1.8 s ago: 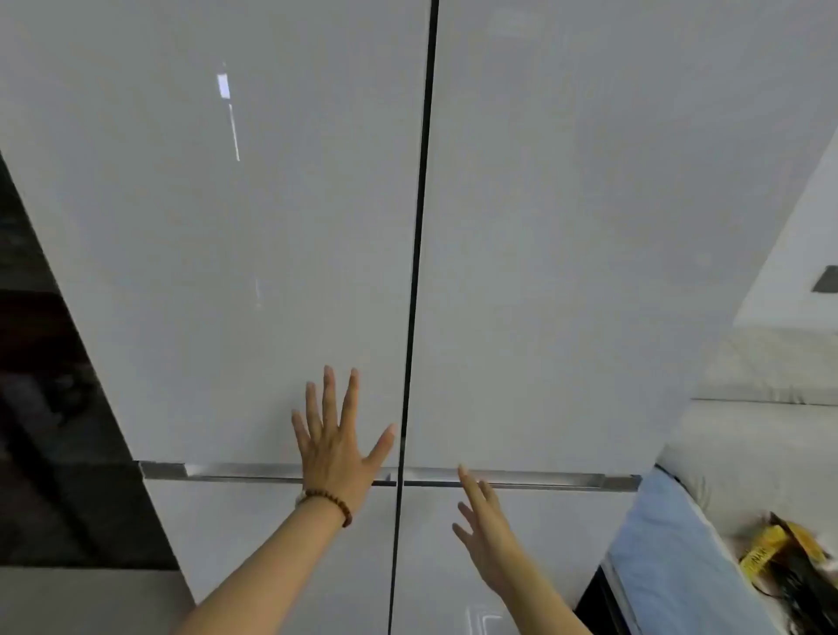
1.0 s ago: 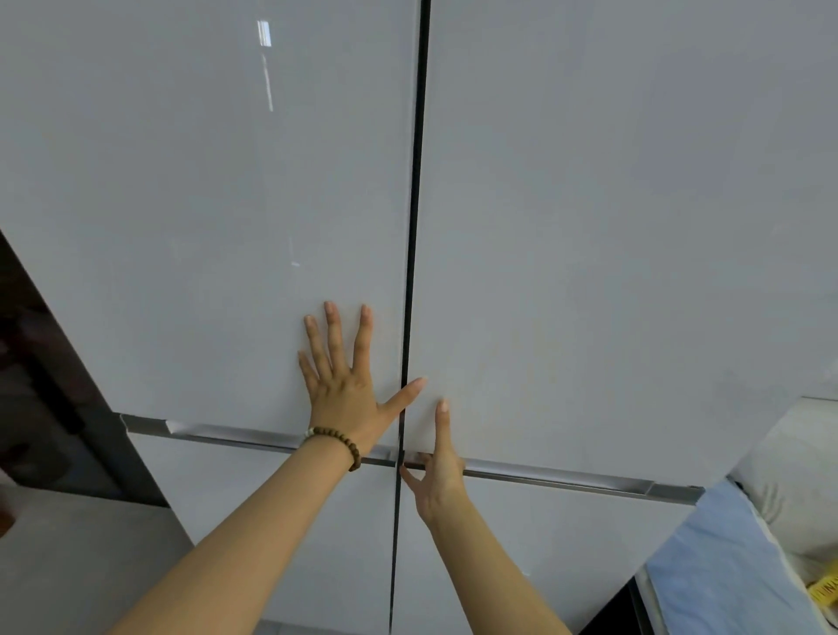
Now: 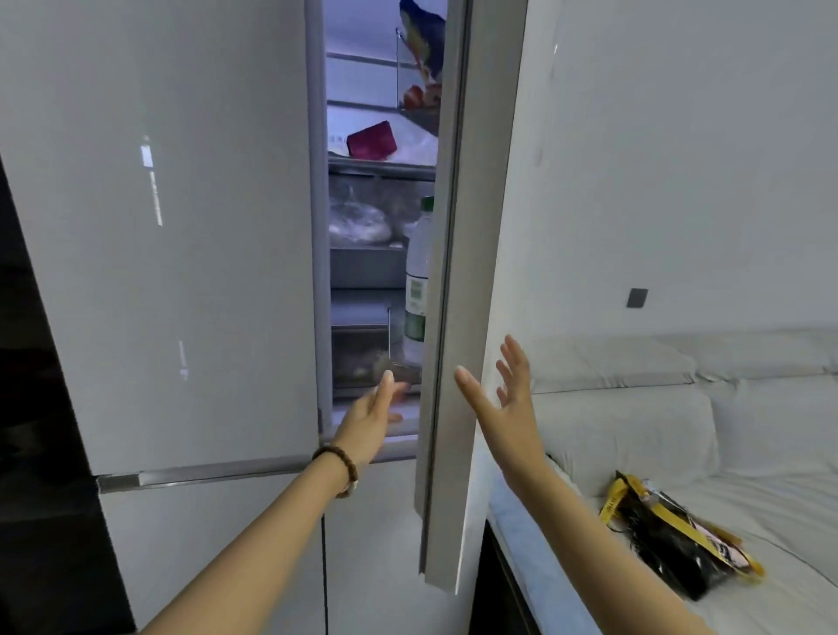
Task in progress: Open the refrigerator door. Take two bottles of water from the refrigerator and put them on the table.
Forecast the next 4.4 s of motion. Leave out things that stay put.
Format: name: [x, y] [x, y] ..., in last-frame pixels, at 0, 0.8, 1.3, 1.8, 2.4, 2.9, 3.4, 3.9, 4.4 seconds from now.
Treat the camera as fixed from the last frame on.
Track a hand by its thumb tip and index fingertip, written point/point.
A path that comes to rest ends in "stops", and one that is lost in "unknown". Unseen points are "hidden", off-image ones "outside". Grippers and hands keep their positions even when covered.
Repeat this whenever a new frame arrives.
white refrigerator door with snack shelves: [487, 255] [623, 209] [629, 209] [488, 396] stops
white refrigerator door with clear shelves: [170, 242] [170, 242] [170, 242] [170, 242] [170, 242] [208, 344] [203, 346] [172, 309] [83, 226]
left hand: [389, 373]/[410, 381] [658, 324]/[592, 301] [609, 329]/[574, 305] [325, 371]/[300, 342] [281, 391]/[271, 361] [286, 398]/[273, 365] [282, 411]/[264, 377] [257, 395]/[211, 352] [147, 370]/[43, 309]
right hand: [455, 373]/[506, 329] [719, 315]/[757, 285] [759, 289]/[833, 226] [416, 378]/[439, 332] [308, 418]/[327, 423] [301, 415]/[314, 420] [294, 433]/[312, 439] [299, 408]/[296, 402] [222, 389]/[211, 407]

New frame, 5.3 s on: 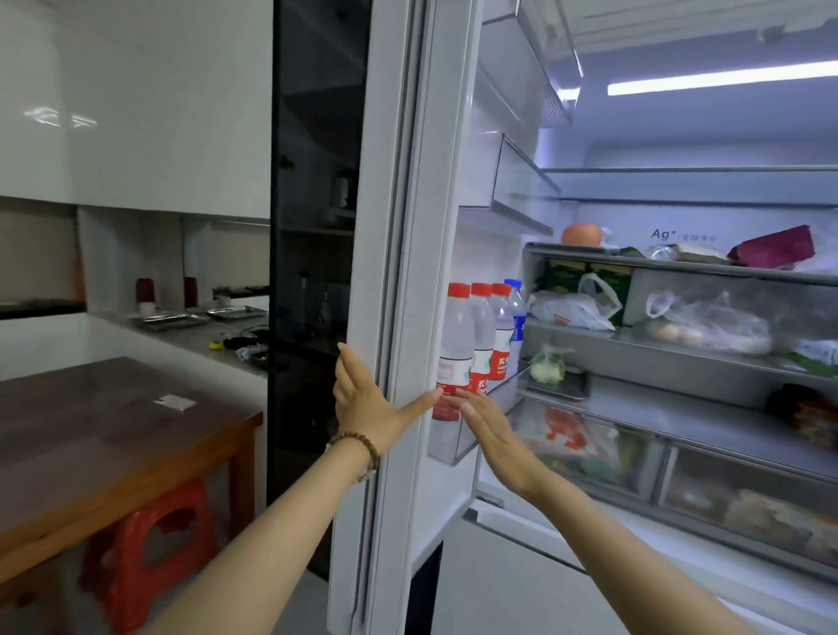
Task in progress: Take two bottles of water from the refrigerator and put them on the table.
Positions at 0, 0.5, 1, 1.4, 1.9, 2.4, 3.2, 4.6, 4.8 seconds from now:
white refrigerator door with clear shelves: [439, 275] [425, 270] [480, 283] stops
left hand: [443, 391]/[343, 339] [407, 373]/[330, 317] [737, 408]/[689, 340] outside outside outside outside outside outside
right hand: [462, 403]/[441, 391] [435, 408]/[435, 382] outside outside outside outside unknown

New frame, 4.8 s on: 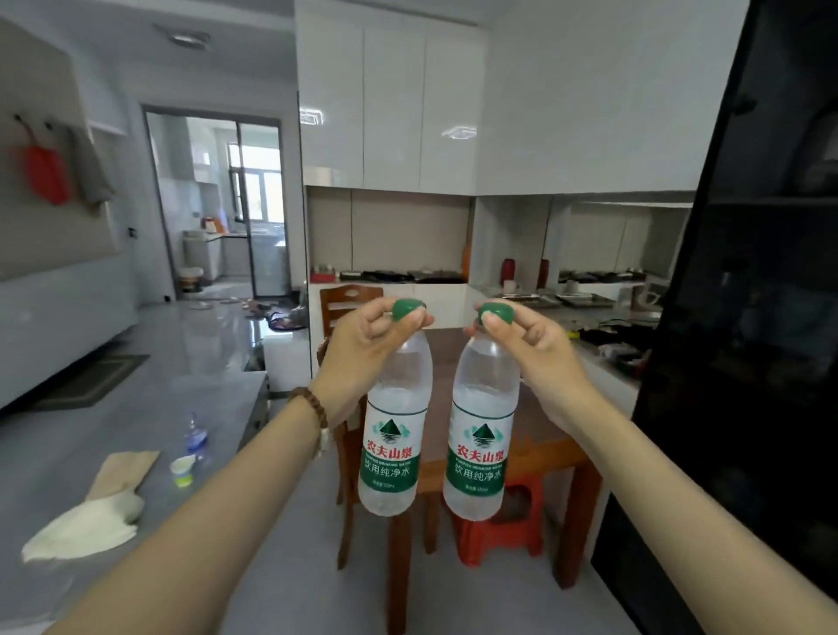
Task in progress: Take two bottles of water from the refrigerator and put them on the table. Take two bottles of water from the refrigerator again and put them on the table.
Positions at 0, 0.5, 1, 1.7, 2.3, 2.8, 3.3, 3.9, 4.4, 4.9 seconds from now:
green-capped water bottle: [483, 415] [442, 351] [427, 352] [422, 374] [424, 379] [423, 379] [421, 380] [421, 380] hidden hidden
green-capped water bottle: [397, 411] [400, 342] [400, 350] [405, 373] [404, 376] [405, 374] [406, 373] [406, 373] hidden hidden
left hand: [425, 313]/[427, 306] [409, 302]/[408, 297] [406, 329]/[403, 324] [406, 360]/[405, 355] [412, 374]/[405, 364] [410, 375]/[406, 364] [415, 351]/[405, 340] [528, 348]/[541, 341] outside unknown
right hand: [483, 318]/[474, 305] [440, 308]/[441, 303] [424, 330]/[424, 323] [420, 358]/[420, 351] [419, 374]/[417, 362] [419, 375]/[417, 365] [427, 359]/[429, 350] [554, 374]/[583, 358] outside unknown

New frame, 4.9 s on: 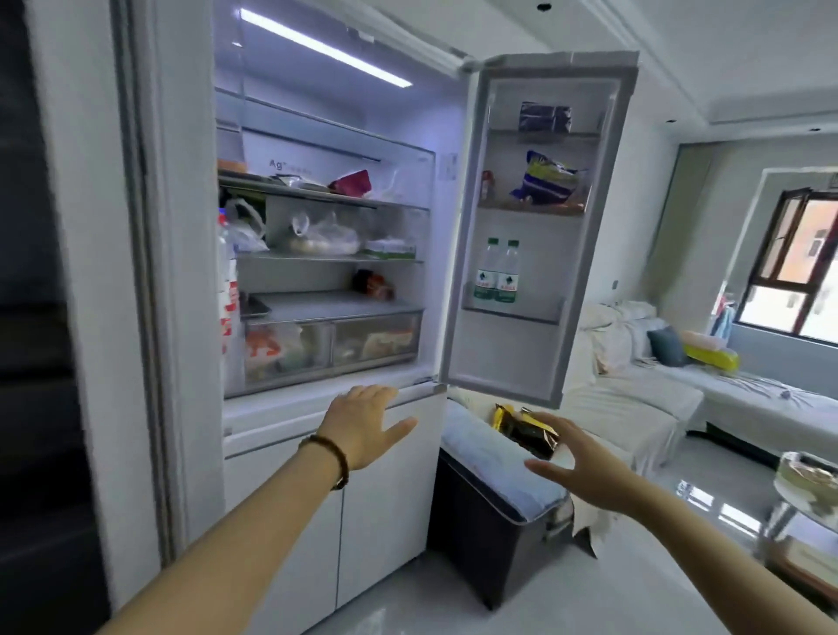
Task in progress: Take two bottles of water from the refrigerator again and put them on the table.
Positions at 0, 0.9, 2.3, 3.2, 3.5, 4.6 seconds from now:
green-capped water bottle: [508, 278] [508, 278] [508, 275] [478, 251] [430, 272] hidden
green-capped water bottle: [487, 275] [487, 275] [485, 272] [455, 254] [410, 284] hidden
left hand: [416, 416]/[398, 387] [485, 291]/[472, 283] [496, 253]/[497, 251] [475, 230]/[462, 224] [433, 247]/[419, 239] unknown
right hand: [523, 464]/[527, 414] [524, 302]/[527, 288] [502, 256]/[508, 252] [486, 228]/[474, 216] [443, 241]/[431, 229] unknown

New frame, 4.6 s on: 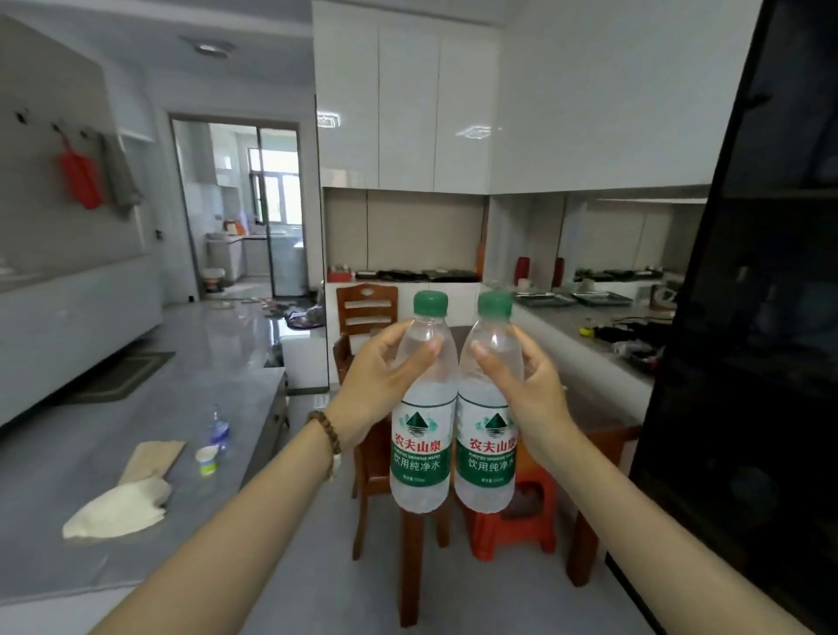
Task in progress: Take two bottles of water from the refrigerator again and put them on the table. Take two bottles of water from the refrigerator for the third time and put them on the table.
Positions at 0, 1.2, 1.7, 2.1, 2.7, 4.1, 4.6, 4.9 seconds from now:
green-capped water bottle: [488, 406] [439, 375] [439, 390] stops
green-capped water bottle: [423, 406] [417, 373] [418, 386] [419, 386] [421, 388] [419, 395] stops
left hand: [446, 338]/[446, 321] [423, 355]/[422, 349] [423, 370]/[422, 362] [425, 370]/[424, 362] [426, 372]/[423, 364] [448, 347]/[440, 338] [556, 398]/[570, 387] [721, 533]/[769, 494]
right hand: [470, 349]/[480, 320] [431, 358]/[434, 347] [432, 376]/[435, 362] [433, 379]/[435, 365] [436, 376]/[439, 362] [476, 380]/[484, 370] [577, 432]/[618, 416] [709, 606]/[810, 591]

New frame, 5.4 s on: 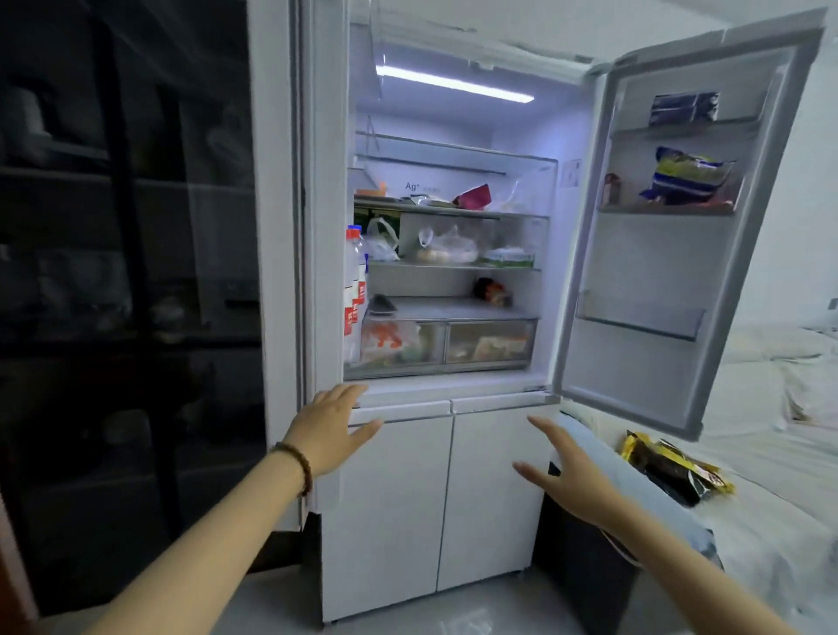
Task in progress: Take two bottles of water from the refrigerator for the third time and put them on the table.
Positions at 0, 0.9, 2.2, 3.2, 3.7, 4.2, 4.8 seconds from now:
red-capped water bottle: [350, 295] [350, 295] [330, 291] [396, 232] [394, 292] [309, 443] outside
red-capped water bottle: hidden [383, 261] [370, 274] [402, 237] [412, 278] [346, 383] outside
left hand: [384, 414]/[368, 379] [433, 285]/[417, 262] [359, 238]/[338, 239] [429, 189]/[418, 183] [439, 203]/[416, 217] [362, 273]/[346, 280] outside
right hand: [514, 464]/[527, 414] [464, 302]/[455, 286] [359, 232]/[341, 220] [407, 194]/[403, 184] [430, 211]/[419, 201] [364, 279]/[335, 252] outside

